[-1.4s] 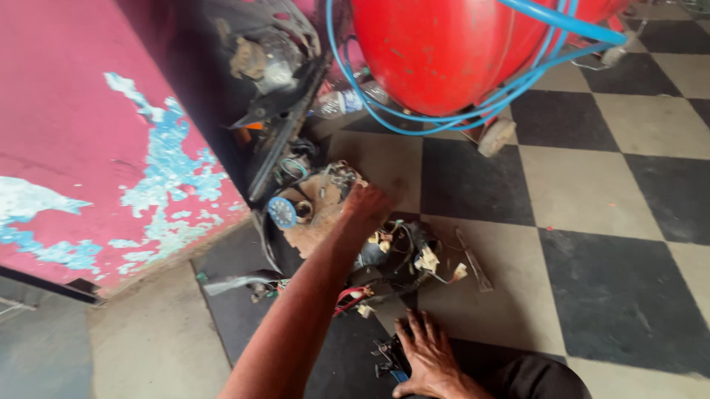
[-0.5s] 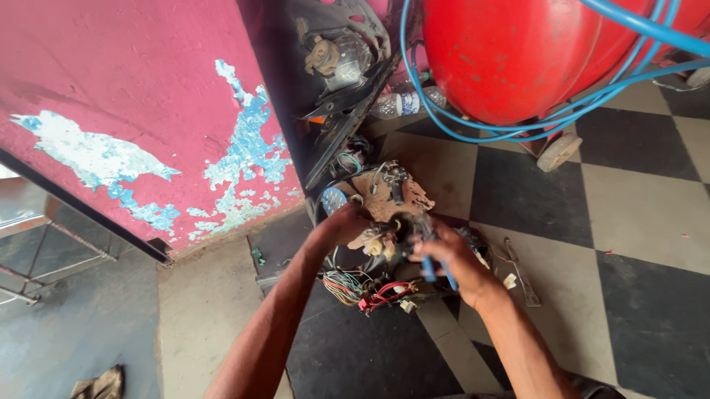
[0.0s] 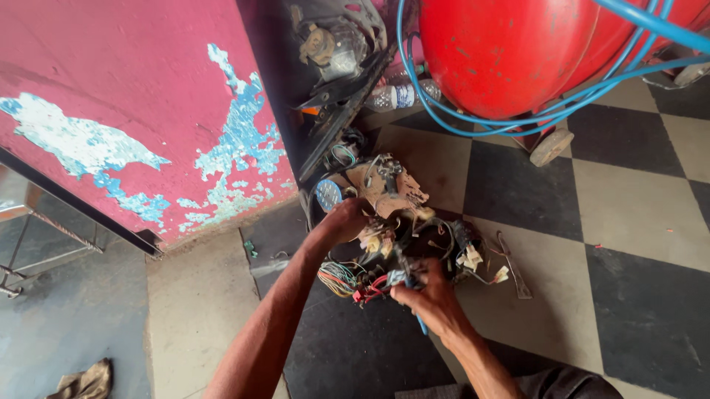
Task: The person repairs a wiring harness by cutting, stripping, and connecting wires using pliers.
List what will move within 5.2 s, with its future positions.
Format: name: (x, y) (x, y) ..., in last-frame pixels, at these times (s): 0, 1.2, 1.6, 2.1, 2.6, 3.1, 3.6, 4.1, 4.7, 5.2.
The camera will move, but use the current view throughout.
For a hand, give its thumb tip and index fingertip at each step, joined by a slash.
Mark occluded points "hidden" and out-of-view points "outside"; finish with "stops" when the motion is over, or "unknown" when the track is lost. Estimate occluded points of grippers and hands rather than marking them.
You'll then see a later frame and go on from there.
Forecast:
blue-handled pliers: (410, 297) (403, 259) (399, 264) (398, 269) (396, 270) (393, 265) (397, 261) (392, 261) (401, 258) (433, 294)
left hand: (370, 220)/(372, 213) (366, 224)/(371, 228) (361, 227)/(363, 231) (360, 233)/(357, 234) (357, 238)/(357, 239) (357, 233)/(356, 232) (361, 231)/(362, 233) (358, 231)/(359, 227) (350, 218)/(352, 218) (314, 189)/(319, 182)
right hand: (393, 290)/(409, 265) (386, 242)/(380, 253) (379, 256)/(380, 258) (381, 252)/(378, 264) (380, 255)/(376, 269) (376, 248)/(372, 266) (381, 247)/(374, 257) (375, 242)/(371, 253) (380, 247)/(378, 254) (427, 277)/(407, 281)

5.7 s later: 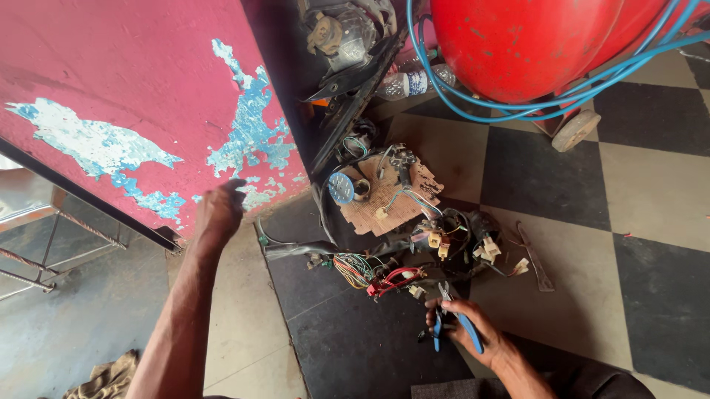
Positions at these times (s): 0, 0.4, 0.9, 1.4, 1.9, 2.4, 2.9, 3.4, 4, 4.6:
blue-handled pliers: (450, 319) (448, 320) (444, 320) (423, 337) stops
green and black wire offcut: (227, 188) (241, 175) (256, 224) stops
small insulation scrap: hidden hidden hidden hidden hidden (362, 239) (375, 224) (360, 233) (366, 238) (373, 241)
left hand: (242, 193)/(246, 182) (258, 193)/(254, 158) (324, 231)/(331, 220) (316, 231)/(361, 222) (368, 246)/(375, 253) (363, 242)/(370, 250) (371, 239)/(370, 223) (365, 243)/(359, 227) (368, 241)/(357, 226) (367, 240)/(370, 237)
right hand: (446, 303)/(430, 307) (446, 304)/(431, 305) (435, 297)/(432, 304) (401, 263)/(406, 245) (385, 222)/(380, 217) (370, 248)/(362, 237) (386, 228)/(383, 223) (377, 239)/(377, 228) stops

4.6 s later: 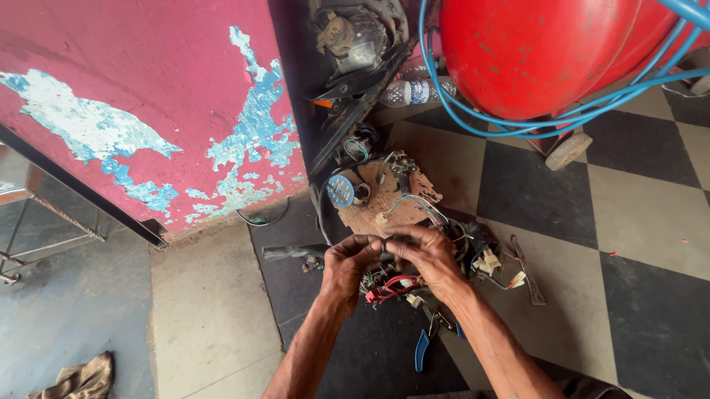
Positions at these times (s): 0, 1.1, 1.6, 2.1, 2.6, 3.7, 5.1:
black wiring harness with coloured wires: (392, 274) (392, 274) (392, 274) (392, 274) (392, 274) (407, 278) (427, 265)
small insulation scrap: (383, 245) (256, 196) (244, 173) hidden hidden hidden hidden
left hand: (377, 243)/(379, 240) (257, 201)/(252, 189) (252, 189)/(249, 180) (305, 223)/(296, 208) (379, 322)/(386, 289) (401, 283)/(396, 248) (414, 261)/(403, 255)
right hand: (389, 246)/(386, 234) (406, 304)/(403, 298) (412, 316)/(410, 308) (427, 330)/(439, 313) (448, 316)/(458, 298) (408, 269)/(420, 249) (438, 260)/(439, 251)

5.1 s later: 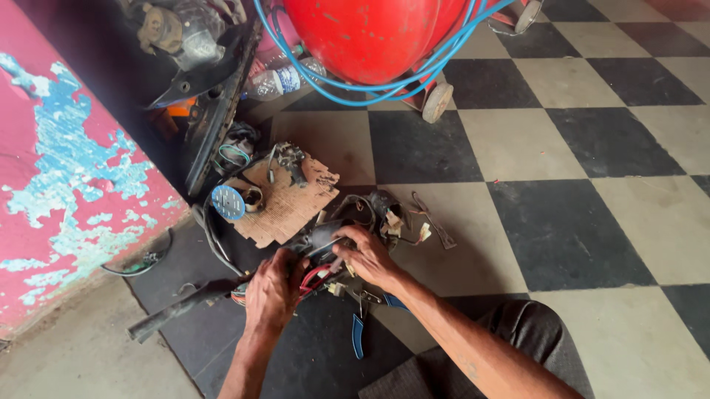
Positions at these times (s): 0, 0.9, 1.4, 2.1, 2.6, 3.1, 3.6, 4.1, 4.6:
black wiring harness with coloured wires: (316, 260) (298, 275) (298, 269) (304, 264) (303, 264) (298, 271) (285, 284) (285, 285) (297, 276)
thin black sleeve strip: hidden hidden hidden hidden hidden (346, 213) (335, 215) (329, 205) (366, 254)
left hand: (307, 261)/(295, 257) (251, 269)/(240, 257) (260, 275)/(254, 276) (273, 281)/(268, 279) (273, 278)/(269, 279) (266, 270)/(272, 263) (323, 257)/(323, 254) (342, 262)/(340, 245) (342, 249)/(348, 238)
right hand: (336, 250)/(336, 241) (352, 224)/(342, 231) (356, 236)/(345, 219) (368, 233)/(362, 228) (335, 243)/(327, 229) (344, 203)/(344, 206) (334, 218)/(331, 221) (325, 214)/(326, 221) (372, 245)/(371, 245)

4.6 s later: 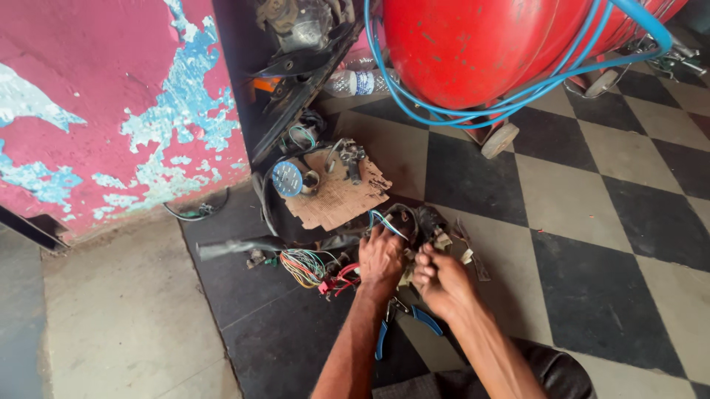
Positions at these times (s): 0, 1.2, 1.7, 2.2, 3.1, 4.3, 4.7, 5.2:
black wiring harness with coloured wires: (344, 260) (352, 251) (352, 251) (352, 251) (352, 251) (352, 251) (352, 242) (353, 245)
thin black sleeve strip: (419, 257) (339, 221) (200, 169) (205, 199) (241, 207) stops
left hand: (398, 246)/(405, 238) (333, 213)/(336, 206) (179, 179)/(182, 158) (191, 194)/(178, 192) (222, 219)/(227, 220) (345, 286)/(349, 268) (344, 265)/(343, 261) (338, 266)/(341, 257)
right hand: (428, 250)/(428, 249) (375, 242)/(367, 228) (424, 273)/(419, 260) (412, 291)/(407, 281) (411, 294)/(407, 286) (405, 289)/(404, 278) (394, 315)/(401, 283) (408, 306)/(408, 292)

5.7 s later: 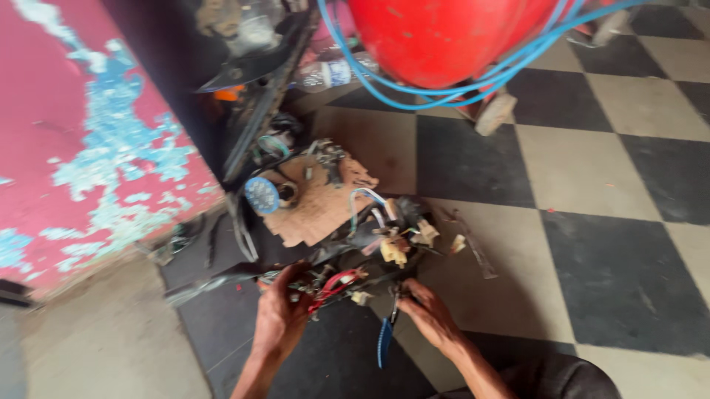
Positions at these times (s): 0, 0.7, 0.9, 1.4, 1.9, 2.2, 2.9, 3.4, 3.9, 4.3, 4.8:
blue-handled pliers: (393, 321) (381, 319) (377, 337) (367, 353) (366, 386) outside (347, 381) (369, 348) (328, 380) (311, 392) (313, 392)
black wiring harness with coloured wires: (333, 272) (333, 265) (334, 269) (315, 276) (328, 273) (325, 272) (330, 273) (336, 267) (350, 266) stops
left hand: (303, 293)/(308, 266) (322, 293)/(315, 279) (329, 300)/(325, 290) (289, 282)/(280, 262) (219, 296)/(207, 269) (232, 279)/(221, 277) (249, 273)/(251, 277) (261, 271)/(266, 278) (285, 284)/(296, 280) (285, 279)/(286, 272) (293, 287)/(292, 284)
right hand: (402, 301)/(402, 299) (384, 298)/(393, 290) (374, 318)/(390, 300) (383, 311)/(396, 297) (376, 342)/(407, 292) (376, 378)/(374, 318) (384, 337)/(378, 301) (393, 327)/(397, 307) (375, 341)/(378, 338) (347, 343)/(343, 315) (355, 381)/(354, 320)

